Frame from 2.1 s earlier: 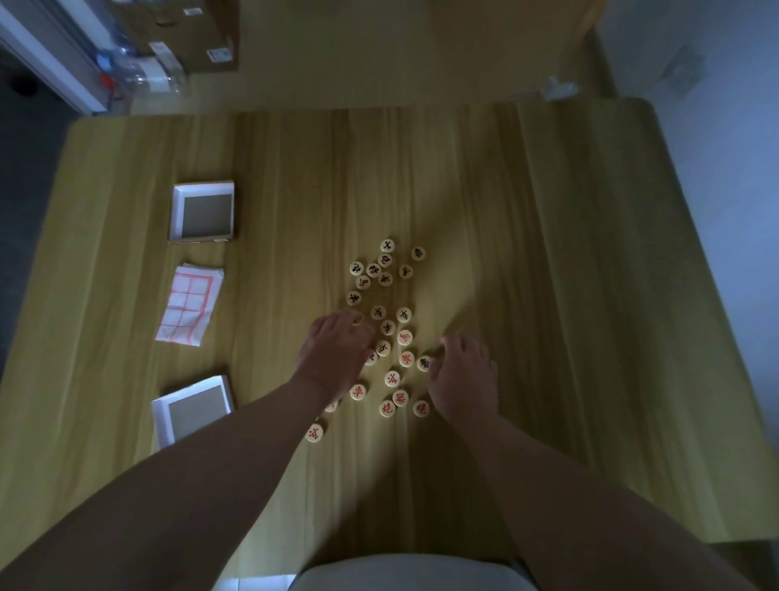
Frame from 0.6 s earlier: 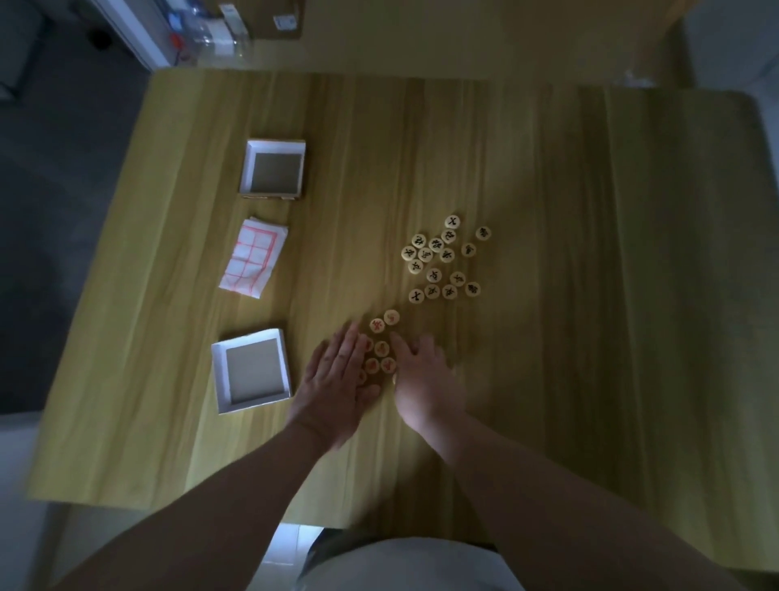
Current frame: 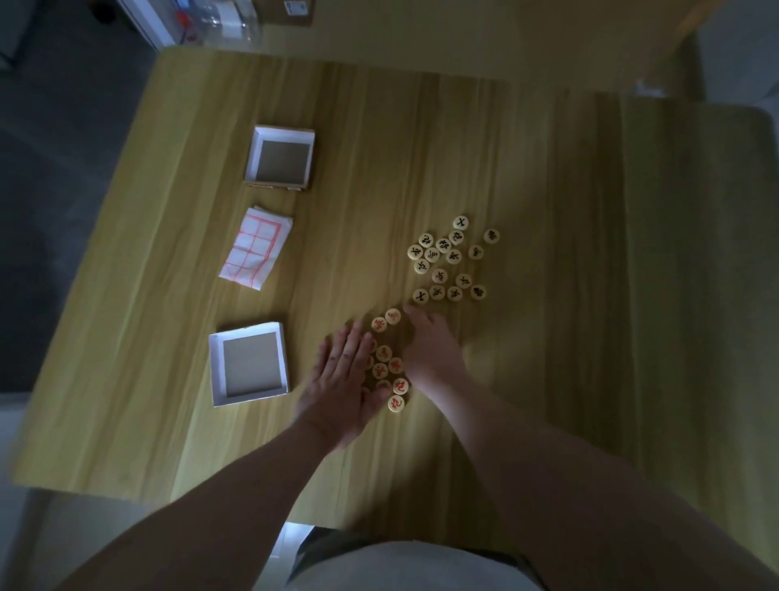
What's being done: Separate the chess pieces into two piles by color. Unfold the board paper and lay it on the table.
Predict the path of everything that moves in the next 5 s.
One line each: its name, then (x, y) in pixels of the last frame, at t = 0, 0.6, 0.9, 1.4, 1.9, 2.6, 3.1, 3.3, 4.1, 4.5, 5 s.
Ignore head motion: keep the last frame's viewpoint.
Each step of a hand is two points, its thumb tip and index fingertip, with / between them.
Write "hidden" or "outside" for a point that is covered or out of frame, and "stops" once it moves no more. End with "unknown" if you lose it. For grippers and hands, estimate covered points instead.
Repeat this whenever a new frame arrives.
white paper chessboard with red grid: (256, 247) (256, 247) (256, 247) (256, 247) (256, 247) (256, 247) (256, 247) (256, 247) (262, 232) (377, 230) (574, 298)
pile of black-marked chess pieces: (447, 261) (447, 261) (447, 261) (440, 264) (434, 247) (381, 179) (387, 186) stops
left hand: (385, 383)/(363, 334) (407, 385)/(396, 331) (396, 382)/(391, 341) (397, 305)/(380, 265) (406, 370)/(395, 325) (405, 368)/(396, 324) (409, 363)/(396, 318) (412, 365)/(395, 316) (262, 263)/(259, 246) (366, 249)/(352, 263) (638, 345)/(607, 315)
right hand: (420, 334)/(405, 301) (423, 362)/(413, 371) (479, 296)/(487, 286) (425, 261)/(448, 231) (406, 252)/(418, 219) (357, 180)/(366, 156) (364, 186)/(372, 167) (374, 207)/(381, 179) (421, 286)/(432, 255) (469, 305)/(473, 288) (601, 345)/(615, 302)

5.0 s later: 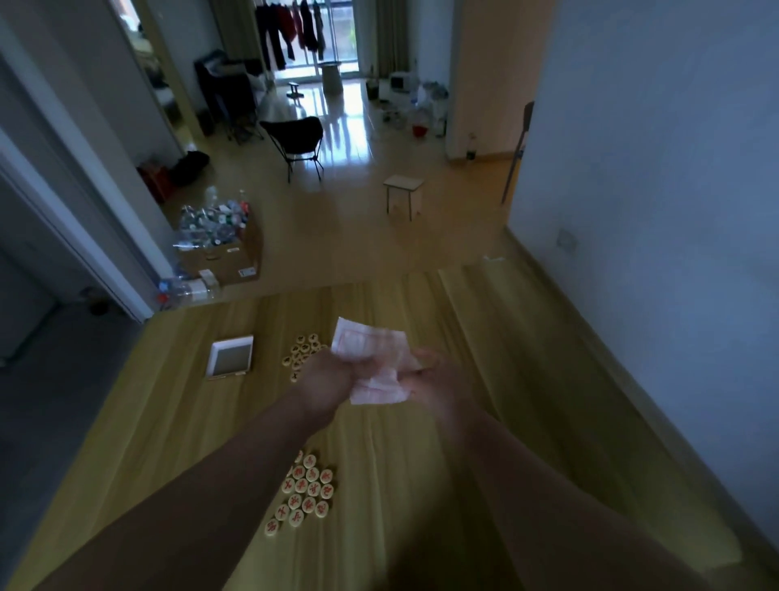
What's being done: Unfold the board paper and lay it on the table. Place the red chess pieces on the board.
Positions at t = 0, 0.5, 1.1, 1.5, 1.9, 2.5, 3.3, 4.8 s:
white paper chessboard with red grid: (375, 359) (441, 370) (448, 344) (441, 379) (443, 407) (429, 436) (408, 397) (412, 399)
left hand: (383, 362)/(379, 358) (430, 343)/(430, 339) (410, 315)/(393, 318) (418, 418)/(422, 399) (441, 471)/(433, 459) (395, 458)/(413, 429) (403, 413)/(384, 388) (323, 495)/(327, 454)
right hand: (398, 380)/(404, 359) (460, 332)/(481, 318) (489, 335)/(504, 334) (500, 370)/(497, 348) (493, 448)/(480, 422) (465, 455)/(465, 414) (441, 433)/(439, 390) (376, 501)/(371, 475)

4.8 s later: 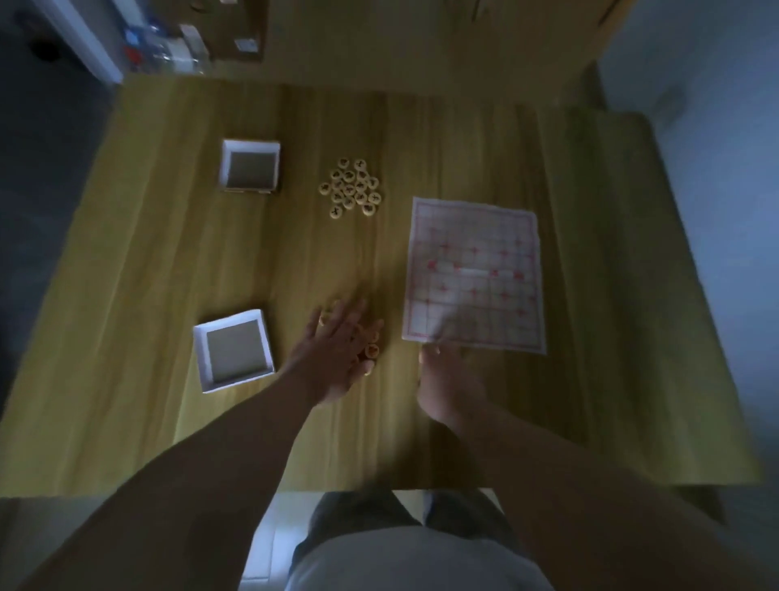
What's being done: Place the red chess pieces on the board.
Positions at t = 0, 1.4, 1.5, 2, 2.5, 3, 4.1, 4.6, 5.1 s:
pile of red-marked chess pieces: (344, 345) (486, 398) (486, 400) (491, 404) stops
round red soldier chess piece: hidden hidden hidden hidden hidden hidden (527, 298) (537, 288) (540, 287)
left hand: (372, 359)/(377, 317) (536, 425)/(536, 382) (536, 425)/(536, 380) (456, 371)/(457, 358) (449, 378)/(447, 385) (459, 365)/(455, 370) (424, 280)/(417, 275) stops
right hand: (429, 375)/(423, 347) (566, 429)/(558, 397) (566, 428)/(558, 397) (570, 405)/(565, 392) (544, 397)/(540, 397) (511, 359)/(503, 354) (529, 294)/(529, 299) (537, 285)/(536, 283) (546, 281)/(541, 276)

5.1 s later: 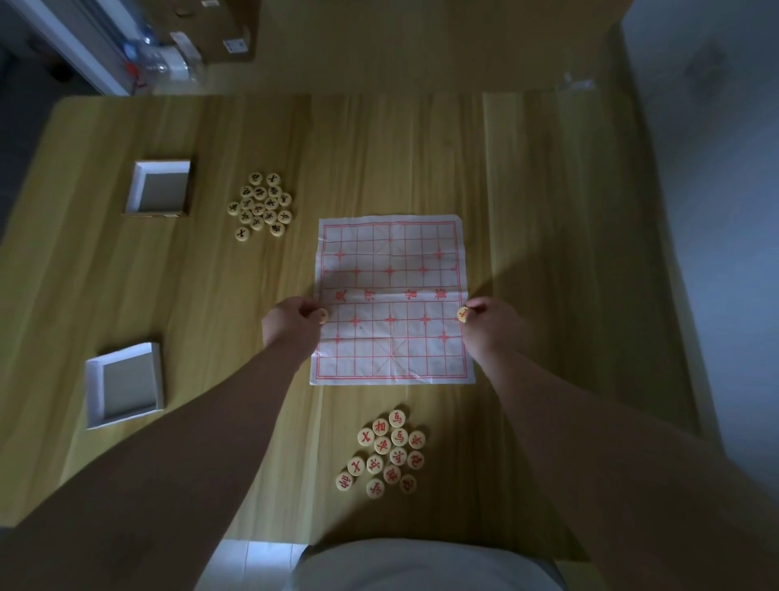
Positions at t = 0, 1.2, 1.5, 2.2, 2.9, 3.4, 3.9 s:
round red soldier chess piece: hidden hidden hidden hidden hidden (354, 452) (328, 421)
left hand: (320, 310)/(320, 306) (327, 345)/(324, 320) (325, 380)/(322, 360) (331, 445)/(337, 444) (382, 470)/(369, 450) (365, 451)/(355, 447) (326, 420)/(322, 418)
right hand: (469, 308)/(467, 302) (454, 333)/(457, 301) (438, 373)/(437, 341) (433, 449)/(426, 433) (432, 466)/(428, 452) (407, 458)/(408, 448) (391, 449)/(407, 445)

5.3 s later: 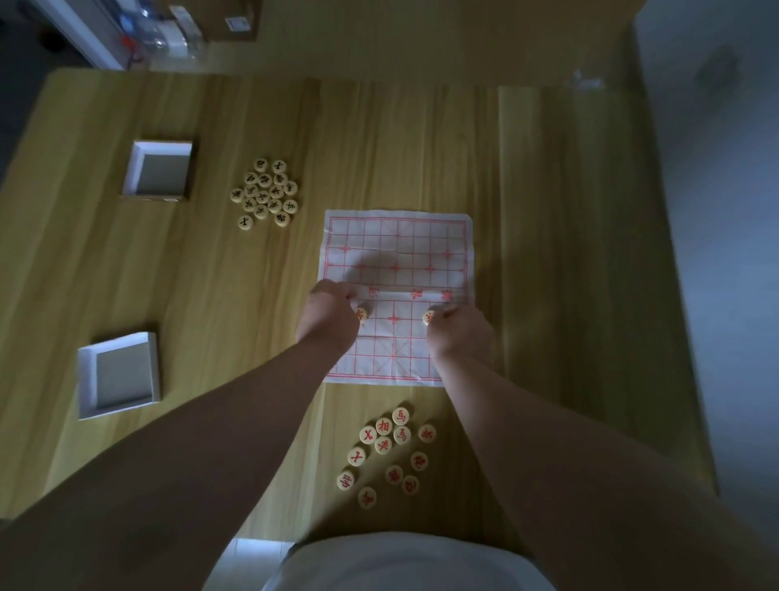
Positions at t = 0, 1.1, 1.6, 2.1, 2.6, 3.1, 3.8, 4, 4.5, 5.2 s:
round red general chess piece: (346, 480) (346, 480) (346, 480) (350, 469) (355, 458) (352, 459) (342, 435) (339, 428) (331, 409) (389, 367)
left hand: (350, 299)/(356, 292) (316, 335)/(339, 311) (317, 405)/(331, 394) (372, 490)/(338, 427) (375, 471)/(348, 422) (311, 447)/(323, 439) (336, 474)/(360, 457) (312, 476)/(331, 465) (343, 411)/(339, 407) (401, 367)/(393, 360)
right hand: (444, 307)/(438, 317) (443, 358)/(432, 323) (432, 435)/(425, 394) (440, 461)/(439, 429) (433, 467)/(437, 424) (454, 460)/(448, 439) (403, 476)/(397, 458) (374, 477)/(372, 452) (384, 463)/(386, 440) (444, 380)/(447, 369)

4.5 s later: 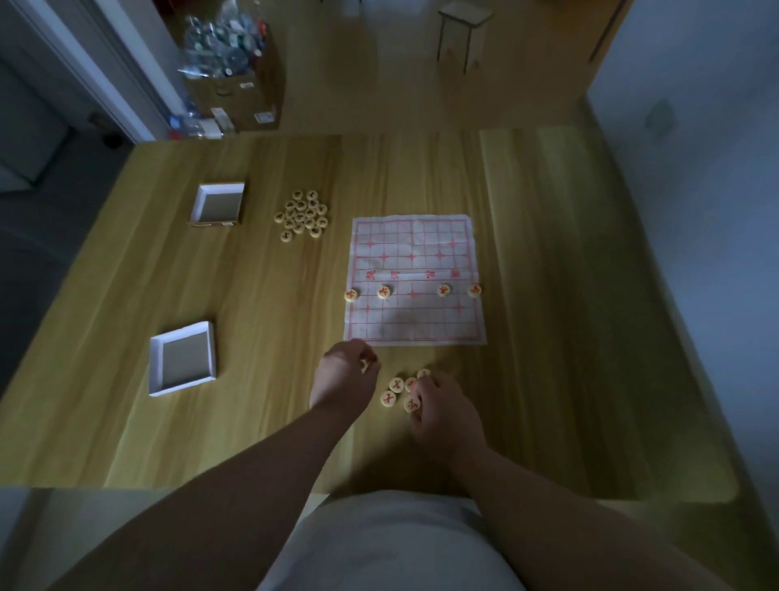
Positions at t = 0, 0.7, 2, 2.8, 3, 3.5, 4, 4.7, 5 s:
round red general chess piece: (365, 363) (411, 333) stops
round red soldier chess piece: hidden (460, 334) (416, 289) stops
round red-marked chess piece: hidden hidden hidden hidden hidden hidden (409, 403) (500, 396) (496, 403)
left hand: (376, 362)/(372, 359) (421, 330)/(414, 325) (370, 369)/(373, 368) (372, 398)/(376, 401) (364, 404)/(367, 403) (365, 412)/(366, 404) (357, 412)/(357, 406) (403, 379)/(404, 374) (451, 381)/(446, 371)
right hand: (413, 405)/(413, 389) (458, 340)/(459, 328) (461, 331)/(450, 329) (461, 388)/(458, 389) (442, 383)/(439, 375) (405, 395)/(411, 380) (406, 400)/(412, 386) (501, 395)/(499, 385) (492, 398)/(503, 390)

